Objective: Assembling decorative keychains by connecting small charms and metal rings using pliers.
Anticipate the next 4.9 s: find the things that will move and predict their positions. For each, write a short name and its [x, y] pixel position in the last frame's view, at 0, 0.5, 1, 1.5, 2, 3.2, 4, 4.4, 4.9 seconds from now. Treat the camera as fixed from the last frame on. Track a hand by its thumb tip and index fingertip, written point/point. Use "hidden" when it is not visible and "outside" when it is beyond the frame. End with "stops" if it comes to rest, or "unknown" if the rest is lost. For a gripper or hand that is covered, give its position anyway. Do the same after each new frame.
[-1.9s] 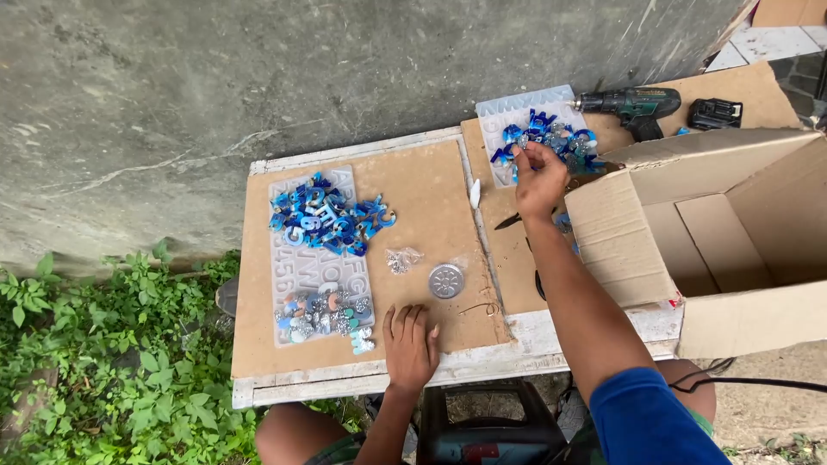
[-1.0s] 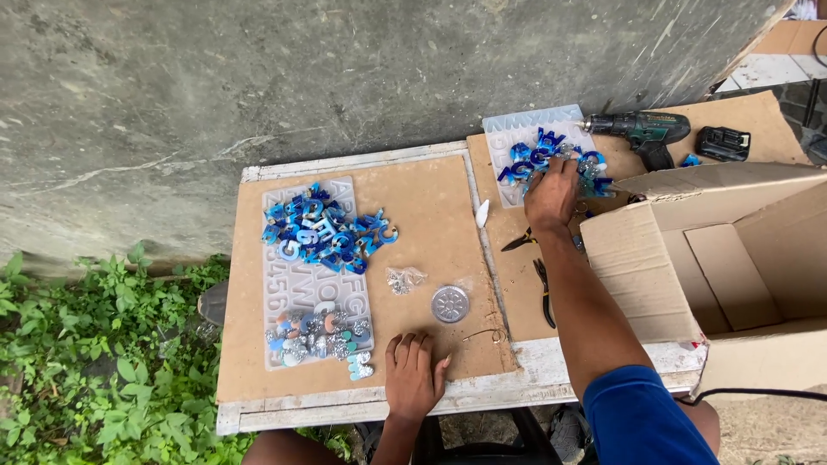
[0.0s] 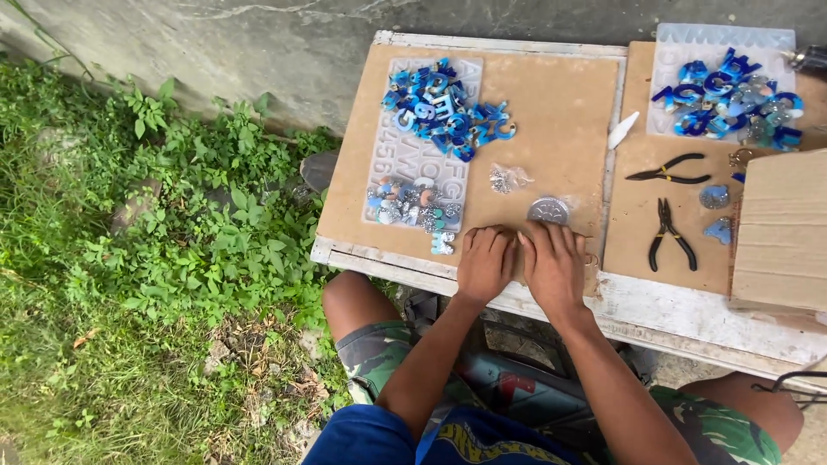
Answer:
blue and silver glitter letter charm: hidden hidden [529, 207] [530, 228] [532, 234] [557, 230] [558, 230] [556, 232] [511, 240]
left hand: [516, 242]/[511, 240] [513, 253]/[506, 236] [514, 249]/[512, 239] [537, 236]/[540, 221] [536, 235]/[542, 221] [551, 245]/[576, 200] [560, 242]/[578, 204] [548, 222]/[577, 208] [507, 233]/[505, 222]
right hand: [520, 235]/[525, 226] [456, 225]/[446, 205] [521, 216]/[536, 187] [537, 239]/[547, 214] [551, 240]/[549, 225] [567, 245]/[576, 239] [574, 241]/[581, 233] [569, 242]/[577, 234] [520, 243]/[524, 240]

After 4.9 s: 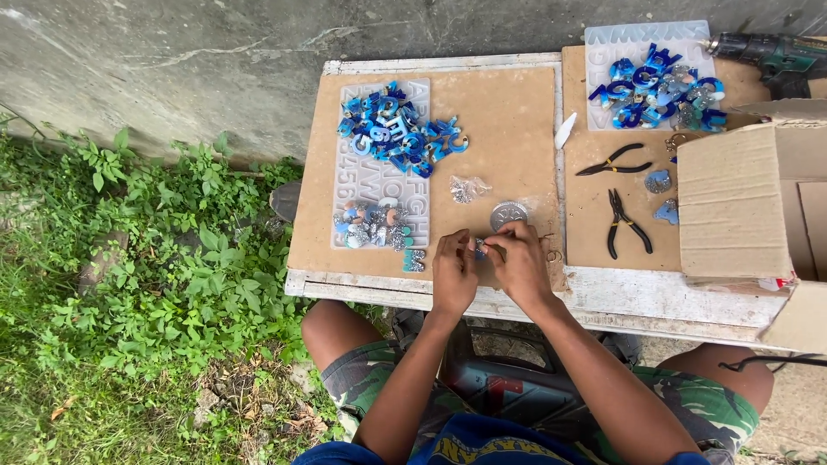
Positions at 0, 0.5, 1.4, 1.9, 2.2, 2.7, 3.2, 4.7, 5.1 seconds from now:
left hand: [470, 242]/[467, 232] [452, 231]/[452, 201] [452, 222]/[452, 190] [455, 222]/[459, 193] [455, 220]/[458, 194] [457, 212]/[455, 192] [487, 222]/[485, 204] [510, 195]/[519, 209] [503, 195]/[516, 204]
right hand: [485, 250]/[488, 245] [483, 196]/[482, 196] [472, 194]/[476, 200] [476, 186]/[480, 188] [485, 183]/[487, 184] [490, 178]/[482, 173] [521, 205]/[520, 191] [520, 201]/[519, 200] [521, 197]/[522, 203]

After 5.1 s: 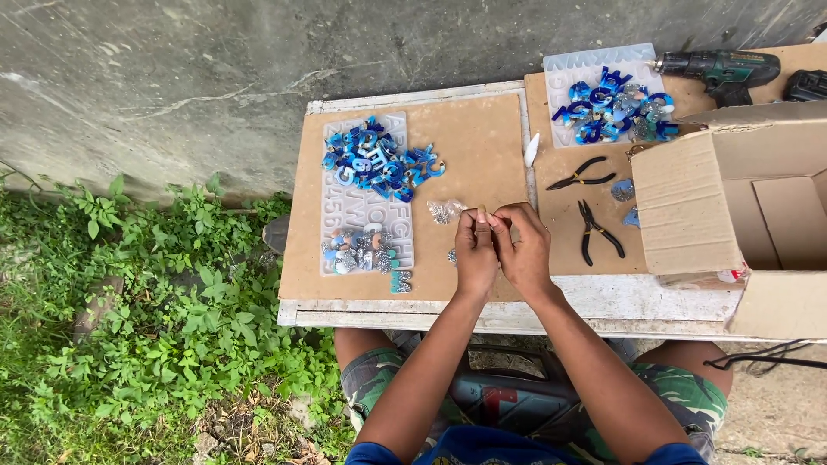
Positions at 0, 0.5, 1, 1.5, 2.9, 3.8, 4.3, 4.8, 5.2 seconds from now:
blue and silver glitter letter charm: [452, 256] [452, 256] [452, 256] [452, 256] [458, 247] [464, 235] [482, 229] stops
left hand: [478, 214]/[490, 221] [474, 216]/[485, 224] [465, 241]/[451, 235] [475, 274]/[448, 247] [452, 238]/[464, 232] [458, 228]/[468, 223] [477, 222]/[487, 216] stops
right hand: [492, 214]/[494, 219] [486, 217]/[490, 223] [497, 239]/[498, 240] [494, 242]/[495, 245] [492, 238]/[493, 239] [492, 224]/[495, 223] [502, 225]/[496, 242] stops

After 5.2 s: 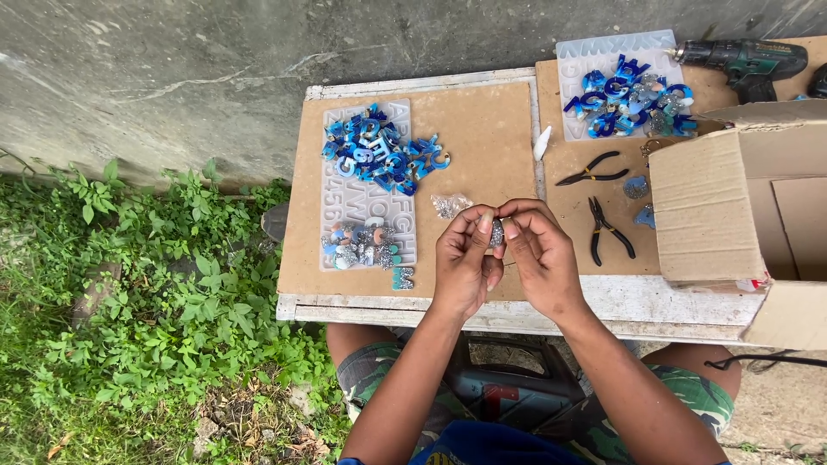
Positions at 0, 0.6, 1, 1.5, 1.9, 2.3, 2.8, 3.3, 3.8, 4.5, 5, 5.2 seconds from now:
blue and silver glitter letter charm: [496, 232] [488, 234] [481, 231] [473, 226] [482, 231] [485, 230] [482, 228] [481, 226] [487, 229] stops
black-handled flat-nose pliers: [603, 227] [603, 227] [603, 227] [603, 227] [603, 227] [607, 228] [593, 229] [568, 239] [519, 255] stops
left hand: [487, 221]/[495, 216] [489, 225]/[491, 223] [494, 231]/[504, 234] [474, 220]/[473, 212] [485, 231]/[480, 216] [485, 223]/[485, 218] [487, 228]/[483, 215] [486, 225]/[484, 211] [489, 225]/[487, 217] [494, 229]/[492, 221] [500, 239]/[492, 216] [501, 239]/[493, 216]
right hand: [509, 225]/[502, 241] [507, 220]/[500, 232] [500, 225]/[495, 231] [538, 197]/[512, 218] [565, 249]/[606, 241] [587, 231]/[610, 237] [593, 218]/[576, 236] [550, 230]/[525, 240] [509, 248]/[505, 268] [513, 246]/[513, 268] [519, 244]/[521, 273] [521, 242]/[522, 274]

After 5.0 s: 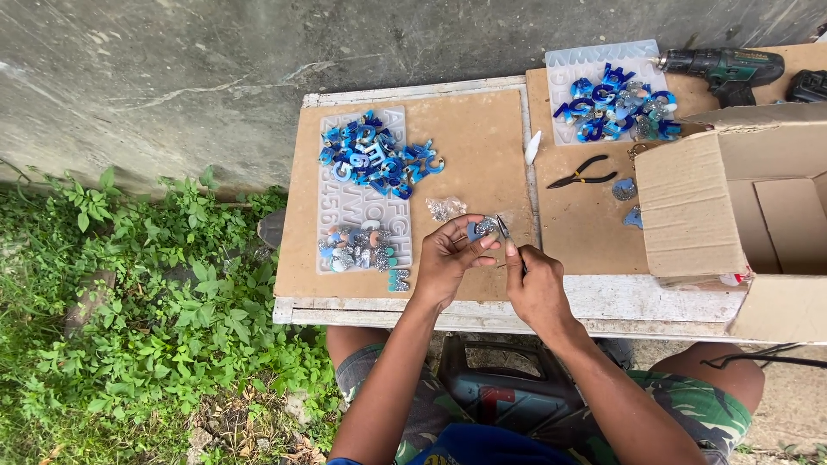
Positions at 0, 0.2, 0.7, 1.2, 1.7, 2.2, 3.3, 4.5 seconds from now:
blue and silver glitter letter charm: [482, 230] [481, 231] [482, 230] [485, 224] [486, 225] [486, 225] [491, 216] [493, 221]
black-handled flat-nose pliers: [512, 247] [514, 247] [516, 244] [518, 245] [521, 244] [519, 245] [523, 239] [528, 240]
left hand: [492, 240]/[484, 218] [493, 239]/[485, 218] [500, 238]/[491, 214] [497, 234]/[487, 205] [497, 232]/[496, 207] [473, 209]/[482, 214] [494, 218]/[482, 199] [503, 231]/[491, 200]

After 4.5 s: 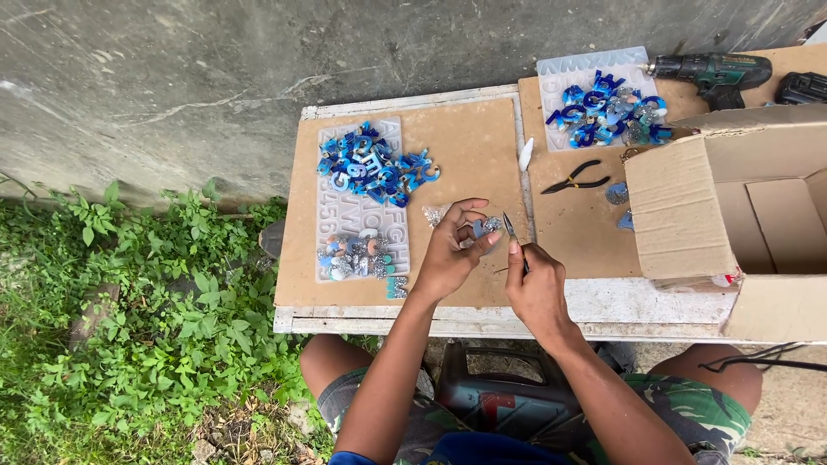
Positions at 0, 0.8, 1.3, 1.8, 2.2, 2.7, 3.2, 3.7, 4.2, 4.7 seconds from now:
left hand: [497, 236]/[484, 205] [491, 221]/[487, 214] [498, 230]/[505, 214] [494, 232]/[484, 202] [494, 234]/[487, 225] [480, 214]/[485, 238] [490, 230]/[482, 222] [464, 203]/[471, 213] [491, 235]/[479, 199] [472, 213]/[467, 192]

